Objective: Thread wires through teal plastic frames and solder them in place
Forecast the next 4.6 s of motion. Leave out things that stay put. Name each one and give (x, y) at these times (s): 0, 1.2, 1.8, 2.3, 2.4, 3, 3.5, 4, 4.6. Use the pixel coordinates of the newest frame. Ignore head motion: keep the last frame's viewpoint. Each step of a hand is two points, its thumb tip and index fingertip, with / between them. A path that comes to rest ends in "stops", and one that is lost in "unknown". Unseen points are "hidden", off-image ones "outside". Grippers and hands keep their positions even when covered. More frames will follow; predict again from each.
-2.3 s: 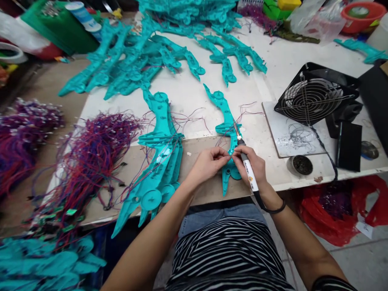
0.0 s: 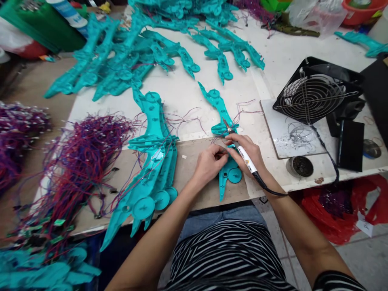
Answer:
white-handled soldering iron: (244, 154) (272, 178) (272, 178) (276, 176) (274, 173) (264, 168) (282, 178) (209, 182) (230, 172)
teal plastic frame: (226, 133) (226, 133) (226, 133) (226, 133) (226, 133) (225, 135) (216, 134) (154, 149) (190, 137)
stack of wired teal frames: (153, 158) (153, 158) (153, 158) (153, 158) (153, 158) (153, 158) (153, 158) (153, 158) (193, 152)
left hand: (226, 155)/(227, 156) (232, 146)/(231, 148) (231, 147)/(230, 148) (231, 147)/(231, 148) (231, 148)/(231, 149) (233, 162)/(220, 141) (226, 171)/(210, 142) (150, 174)/(132, 157) (204, 167)/(207, 154)
right hand: (230, 148)/(224, 137) (256, 163)/(249, 162) (259, 164)/(251, 163) (265, 163)/(259, 152) (261, 161)/(257, 152) (252, 158)/(255, 146) (267, 167)/(274, 152) (190, 177)/(202, 156) (204, 172)/(227, 145)

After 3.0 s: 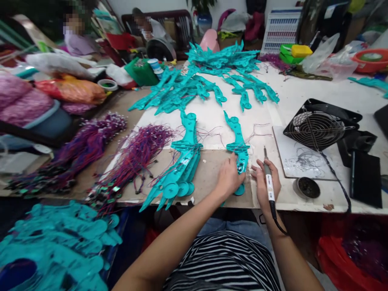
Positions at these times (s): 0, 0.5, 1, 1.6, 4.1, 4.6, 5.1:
white-handled soldering iron: (269, 179) (282, 187) (221, 181) (238, 174) (250, 165) (258, 163) (266, 162)
teal plastic frame: (239, 150) (232, 146) (186, 150) (212, 145) hidden hidden hidden
stack of wired teal frames: (184, 160) (184, 160) (184, 160) (212, 157) hidden hidden hidden
teal plastic frame: (239, 91) (239, 91) (239, 91) (239, 91) (239, 90) (237, 94) (227, 116)
teal plastic frame: (252, 86) (252, 86) (252, 86) (252, 86) (252, 86) (249, 88) (242, 109)
teal plastic frame: (264, 86) (264, 86) (264, 86) (264, 86) (264, 86) (263, 86) (255, 107)
left hand: (243, 172)/(235, 153) (235, 175)/(227, 151) (182, 165)/(172, 153) (220, 166)/(223, 159) (246, 105)/(242, 94) (270, 100)/(267, 96) (253, 132)/(255, 125)
right hand: (258, 169)/(263, 161) (269, 175)/(277, 165) (208, 173)/(219, 160) (219, 170)/(239, 154) (245, 165)/(243, 156) unknown

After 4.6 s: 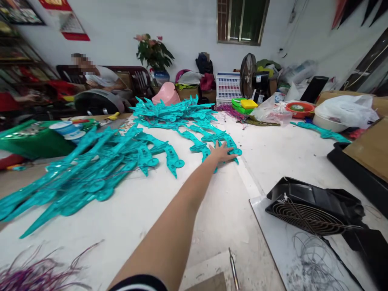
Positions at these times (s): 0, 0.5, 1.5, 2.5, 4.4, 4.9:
teal plastic frame: (200, 148) (190, 190) (218, 268) stops
teal plastic frame: (212, 141) (207, 178) (244, 247) (219, 257) stops
teal plastic frame: (227, 140) (224, 177) outside (244, 288) stops
left hand: (239, 156)/(234, 149) (231, 218)/(230, 198) (157, 175)/(158, 165) unknown

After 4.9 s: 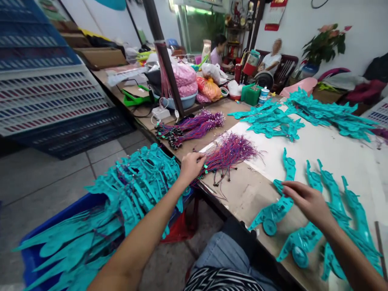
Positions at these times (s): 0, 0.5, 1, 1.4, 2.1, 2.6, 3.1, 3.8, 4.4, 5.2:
red and blue wire lead: hidden (210, 126) (242, 166) (248, 172) (241, 173) stops
red and blue wire lead: hidden hidden hidden hidden hidden (212, 140) (206, 139) (250, 111) (236, 118) (224, 130)
left hand: (204, 158)/(204, 159) (208, 127)/(203, 133) (245, 184)/(248, 186) (251, 191)/(252, 193) (211, 154)/(214, 154) (202, 139)/(204, 140) (206, 139)/(203, 130) (208, 159)/(206, 161) (243, 121)/(240, 122) (223, 128)/(220, 130)
right hand: (287, 190)/(284, 189) (231, 145)/(226, 140) (233, 142)/(221, 140) (224, 158)/(224, 161) (227, 141)/(223, 139) (239, 164)/(239, 166) (208, 139)/(205, 141) (250, 97)/(248, 103) (238, 113)/(232, 108) unknown

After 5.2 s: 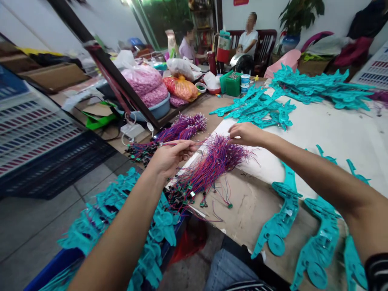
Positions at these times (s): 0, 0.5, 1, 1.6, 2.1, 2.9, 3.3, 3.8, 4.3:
red and blue wire lead: (197, 144) (195, 139) (193, 138) (195, 149) (199, 149) (213, 134) (216, 117) (222, 107) (218, 105)
left hand: (195, 143)/(194, 144) (197, 139)/(199, 139) (195, 136)/(197, 138) (200, 146)/(202, 147) (206, 148)/(206, 149) (213, 132)/(218, 136) (213, 113)/(217, 115) (216, 104)/(218, 104) (216, 85)/(223, 92)

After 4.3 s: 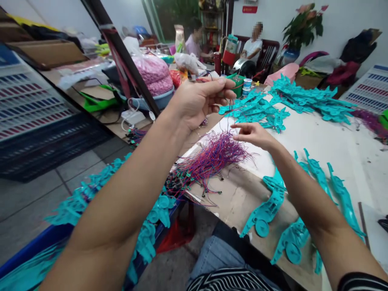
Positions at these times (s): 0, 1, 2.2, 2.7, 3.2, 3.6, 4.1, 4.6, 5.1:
red and blue wire lead: (227, 97) (215, 123) (220, 190) (221, 136) (225, 88) (237, 113) (255, 143) (259, 142) (255, 145)
left hand: (228, 81)/(233, 87) (205, 116)/(206, 120) (213, 204)/(213, 213) (209, 132)/(206, 138) (195, 83)/(202, 90) (214, 98)/(209, 105) (246, 140)/(246, 136) (257, 134)/(249, 139) (256, 134)/(248, 140)
right hand: (231, 133)/(230, 128) (234, 130)/(236, 133) (227, 151)/(225, 152) (235, 114)/(237, 119) (247, 106)/(248, 110) (254, 121)/(258, 124) (264, 132)/(264, 136) (262, 133)/(259, 135) (256, 135)/(253, 136)

